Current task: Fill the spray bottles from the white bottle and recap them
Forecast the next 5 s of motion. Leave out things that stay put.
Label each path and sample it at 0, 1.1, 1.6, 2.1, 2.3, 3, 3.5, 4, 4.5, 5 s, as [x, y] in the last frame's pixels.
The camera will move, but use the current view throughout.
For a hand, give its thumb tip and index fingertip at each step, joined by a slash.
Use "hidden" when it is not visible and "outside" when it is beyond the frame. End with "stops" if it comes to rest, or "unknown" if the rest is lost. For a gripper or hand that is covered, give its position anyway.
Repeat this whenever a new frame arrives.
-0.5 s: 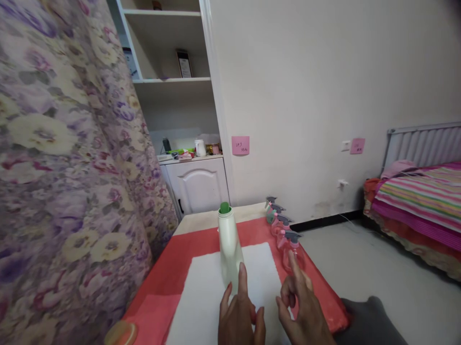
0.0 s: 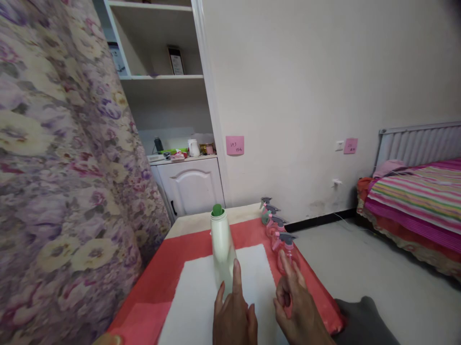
clear pink spray bottle body: [288, 259] hidden [289, 260] [282, 282] [277, 303] [273, 325] stops
grey and pink trigger spray head: [286, 239] hidden [286, 241] [277, 254] [269, 264] [260, 285] [261, 287] [263, 284] [261, 281] [259, 280]

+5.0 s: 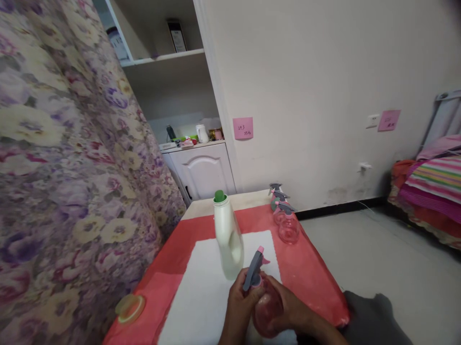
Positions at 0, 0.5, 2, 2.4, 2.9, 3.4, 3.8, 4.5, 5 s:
clear pink spray bottle body: [268, 310] [268, 309] [269, 304] [268, 305] [266, 302] [266, 300] stops
grey and pink trigger spray head: [254, 268] [253, 268] [255, 267] [254, 266] [243, 258] [237, 267] [233, 270] [172, 269] [168, 278]
left hand: [263, 285]/[261, 272] [267, 288]/[260, 273] [266, 285]/[260, 268] [265, 281]/[258, 274] [255, 273]/[249, 261] [253, 282]/[244, 270] [250, 278]/[240, 267] [190, 270]/[184, 264] [179, 280]/[175, 272]
right hand: [270, 338]/[256, 276] [269, 337]/[256, 278] [267, 332]/[258, 274] [268, 334]/[257, 278] [267, 330]/[260, 278] [267, 328]/[261, 276] [268, 324]/[263, 275] [268, 316]/[262, 276] [268, 317]/[263, 275]

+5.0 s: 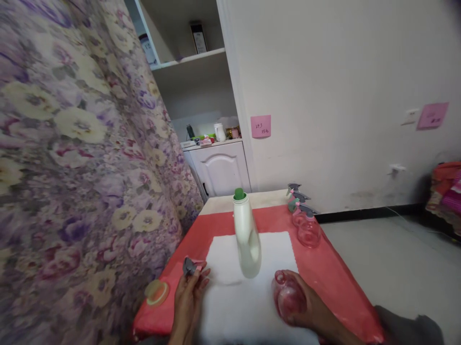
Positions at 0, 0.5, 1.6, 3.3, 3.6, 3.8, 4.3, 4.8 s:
clear pink spray bottle body: [289, 298] [288, 295] [288, 295] [259, 190] [256, 189] stops
grey and pink trigger spray head: [192, 266] [206, 251] [210, 252] hidden hidden hidden hidden [205, 252]
left hand: [201, 270]/[197, 262] [209, 260]/[209, 255] [208, 263]/[207, 259] unknown
right hand: [289, 317]/[283, 275] [287, 314]/[284, 274] [288, 316]/[282, 275] [265, 202]/[259, 180] [264, 199]/[257, 178] [265, 198]/[256, 178] [264, 197]/[253, 176] [265, 196]/[252, 176]

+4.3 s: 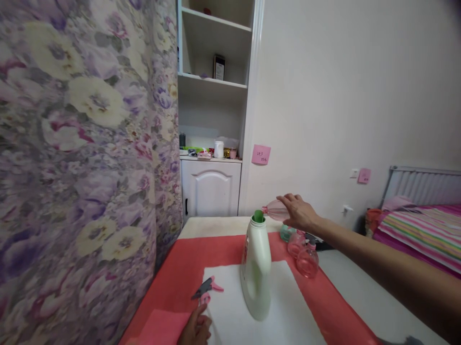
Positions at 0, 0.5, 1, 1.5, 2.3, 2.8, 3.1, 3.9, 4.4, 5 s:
clear pink spray bottle body: [278, 210] [278, 209] [278, 208] [278, 208] [277, 208] [277, 207] [277, 207] [276, 205] [275, 204] [271, 203]
right hand: [289, 220]/[277, 198] [290, 219]/[277, 198] [290, 218]/[276, 197] [290, 217]/[276, 197] [291, 215]/[276, 196] [290, 213]/[276, 196] [290, 212]/[275, 195] [289, 208]/[273, 194] [289, 204]/[270, 195] [277, 201]/[263, 196]

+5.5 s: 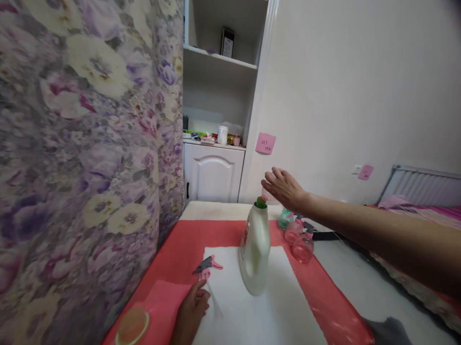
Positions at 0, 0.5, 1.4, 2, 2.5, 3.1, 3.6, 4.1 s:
clear pink spray bottle body: [271, 192] [271, 193] [298, 260] [297, 307] [297, 309] [296, 308] stops
grey and pink trigger spray head: [206, 265] [206, 265] [207, 264] [210, 264] [212, 262] [215, 259] [296, 249] [309, 247]
left hand: [209, 289]/[206, 283] [208, 290]/[206, 283] [207, 289]/[204, 282] [205, 279]/[202, 284] unknown
right hand: [277, 191]/[266, 186] [277, 194]/[265, 187] [295, 267]/[298, 249] [299, 317]/[301, 289] [298, 322]/[297, 290] [299, 321]/[296, 287] [302, 324]/[298, 286] [299, 325]/[298, 285]

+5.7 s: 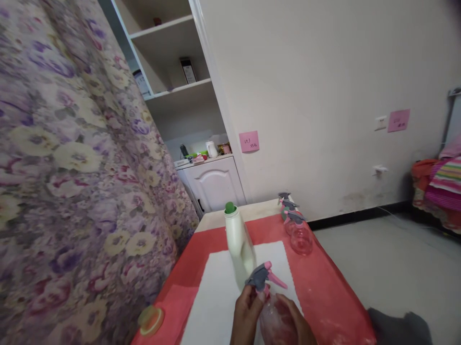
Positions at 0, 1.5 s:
clear pink spray bottle body: [277, 321] [280, 333]
right hand: [277, 335]/[278, 300] [286, 342]/[273, 313]

